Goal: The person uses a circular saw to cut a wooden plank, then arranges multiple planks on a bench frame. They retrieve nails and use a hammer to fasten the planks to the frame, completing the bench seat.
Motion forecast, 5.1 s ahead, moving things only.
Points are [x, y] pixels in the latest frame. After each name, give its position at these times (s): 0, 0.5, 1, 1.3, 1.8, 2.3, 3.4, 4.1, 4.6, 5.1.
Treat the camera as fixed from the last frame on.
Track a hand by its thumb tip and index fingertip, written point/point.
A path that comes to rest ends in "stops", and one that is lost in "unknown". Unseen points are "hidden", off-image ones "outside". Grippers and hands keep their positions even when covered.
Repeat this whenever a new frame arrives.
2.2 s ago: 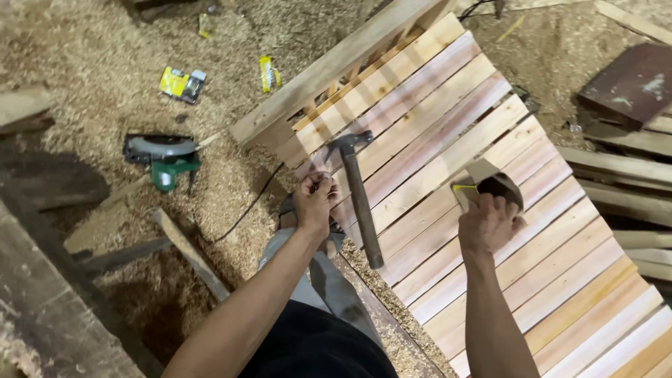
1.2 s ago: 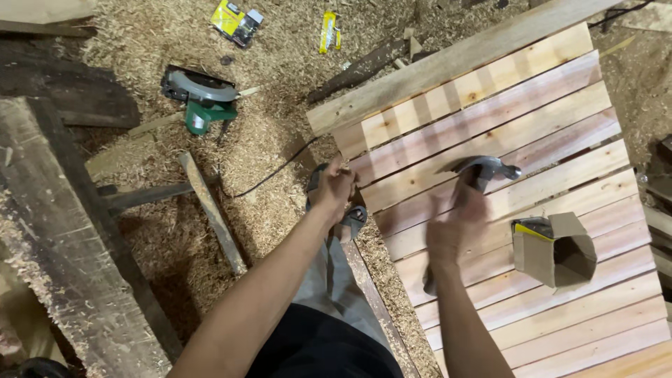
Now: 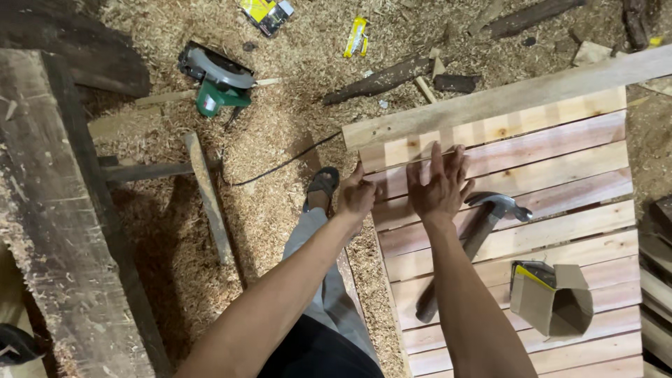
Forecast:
claw hammer: [468, 247] [468, 247] [468, 247] [468, 247] [465, 246] [438, 230] [408, 222] [411, 228] [416, 230] [446, 219]
small metal nail: hidden hidden [388, 194] [390, 198] [364, 155] [364, 156] [367, 160] [363, 160] [362, 157] [361, 151]
left hand: [373, 183]/[363, 160] [364, 185]/[360, 165] [382, 180]/[384, 182] [391, 193]/[391, 191] [367, 156]/[369, 153] [367, 153]/[368, 150] [372, 157]/[362, 150] [359, 155]/[362, 152] [369, 155]/[360, 154] [364, 157]/[363, 155]
right hand: [409, 167]/[436, 143] [412, 165]/[438, 141] [403, 185]/[401, 182] [397, 196]/[393, 199] [450, 233]/[488, 233] [423, 234]/[426, 227] [401, 216]/[400, 227] [406, 213]/[410, 227] [416, 214]/[409, 227] [437, 217]/[453, 214]

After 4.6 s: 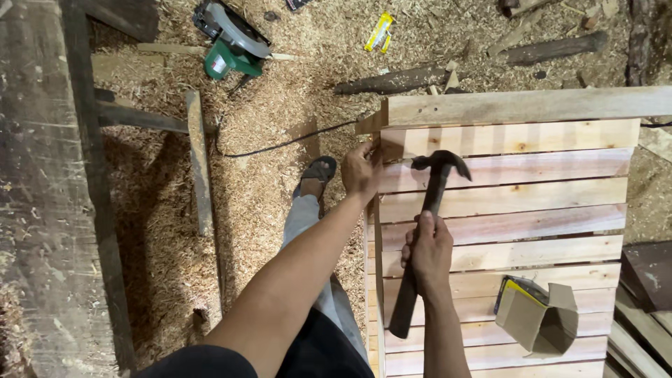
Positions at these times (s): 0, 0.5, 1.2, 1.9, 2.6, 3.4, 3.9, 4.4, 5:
claw hammer: [423, 229] [451, 224] [441, 233] [441, 233] [445, 232] [432, 220] [397, 215] [404, 209] [384, 216]
left hand: [386, 146]/[376, 144] [381, 146]/[379, 145] [379, 141]/[375, 145] [379, 149]/[379, 143] [381, 154]/[377, 150] [381, 158]/[384, 161] [381, 154]/[379, 161] [380, 156]/[381, 153] [376, 157]/[383, 163]
right hand: [426, 213]/[415, 225] [442, 220]/[457, 220] [574, 138]/[619, 124] [574, 145]/[620, 133] [436, 213]/[462, 208] [419, 233]/[410, 232] [399, 219]/[399, 213] [402, 204]/[392, 210] [392, 208]/[382, 215]

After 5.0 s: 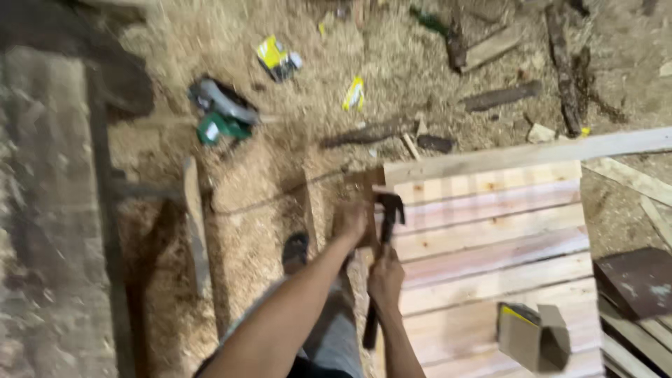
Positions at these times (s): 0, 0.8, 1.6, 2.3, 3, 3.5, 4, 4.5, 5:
claw hammer: [382, 254] [558, 234] [596, 250] outside [625, 194] outside [667, 89] [671, 104] [658, 98]
small metal nail: hidden hidden [562, 211] hidden hidden [546, 193] [533, 180] [537, 187] [529, 187]
left hand: [367, 201]/[373, 206] [540, 198]/[523, 206] [554, 205]/[559, 206] [629, 165]/[631, 169] [577, 203]/[574, 201] [548, 190]/[544, 191] [537, 176]/[529, 179] [538, 184]/[533, 188] [532, 185]/[528, 191]
right hand: [388, 246]/[379, 254] [503, 214]/[521, 219] [573, 219]/[567, 228] [664, 170]/[650, 180] [621, 189]/[608, 187] [661, 138]/[642, 143] [661, 77]/[633, 84] [665, 95]/[637, 98] [656, 88]/[630, 90]

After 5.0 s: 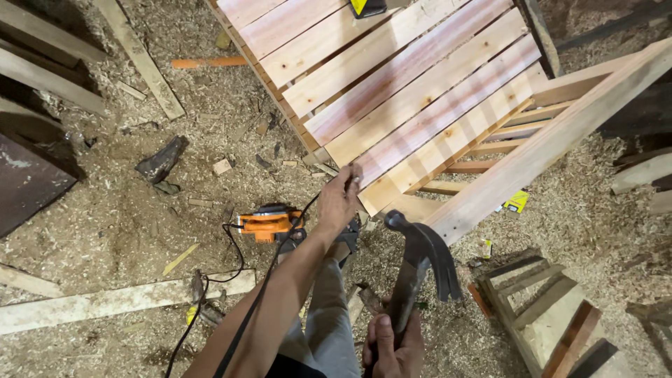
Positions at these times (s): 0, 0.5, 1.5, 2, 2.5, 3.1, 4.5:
claw hammer: [405, 292] [392, 292] [392, 257] [377, 250] [394, 253] [386, 249] [381, 242]
small metal nail: [356, 176] [367, 190] [378, 195] [376, 195] [369, 206] stops
left hand: [354, 180]/[355, 172] [368, 191]/[369, 187] [378, 196]/[381, 193] [380, 195]/[381, 191] [368, 205]/[370, 221] [371, 200]/[364, 202] [373, 202]/[363, 203]
right hand: [386, 312]/[388, 301] [372, 306]/[377, 305] [379, 266]/[384, 263] [372, 256]/[377, 255] [382, 267]/[384, 266] [375, 258]/[382, 253] [371, 243]/[376, 244]

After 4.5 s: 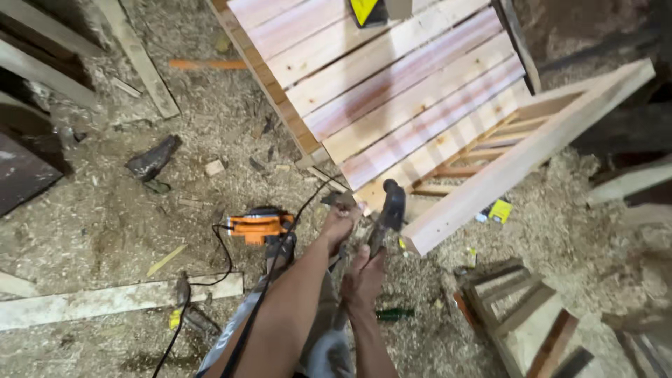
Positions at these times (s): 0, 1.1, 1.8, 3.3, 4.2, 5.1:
claw hammer: [374, 242] [406, 212] [595, 116] outside outside outside
left hand: [367, 203]/[357, 205] [364, 170]/[374, 182] [545, 99]/[543, 127] outside outside outside
right hand: [365, 242]/[369, 244] [384, 226]/[396, 229] [580, 132]/[585, 122] outside outside outside

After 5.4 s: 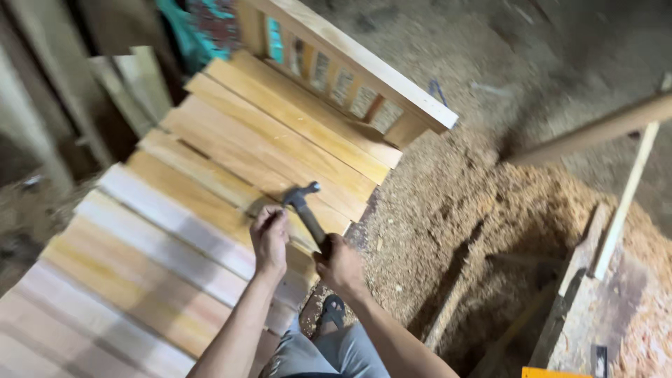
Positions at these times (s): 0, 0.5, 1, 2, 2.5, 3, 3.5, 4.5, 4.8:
claw hammer: [318, 233] [314, 246] stops
left hand: [283, 211]/[282, 217] [295, 165]/[298, 174] [300, 143]/[287, 113] [295, 140]/[293, 112] [293, 135]/[290, 113] [230, 61]/[221, 59] [229, 57]/[226, 56] [339, 164]/[354, 164] [357, 194]/[357, 189]
right hand: [317, 255]/[327, 245] [328, 233]/[325, 231] [388, 171]/[392, 175] [396, 172]/[395, 175] [386, 172]/[391, 173] [388, 174]/[397, 181] [386, 170]/[395, 177] [353, 182]/[350, 179] [361, 183]/[365, 187]

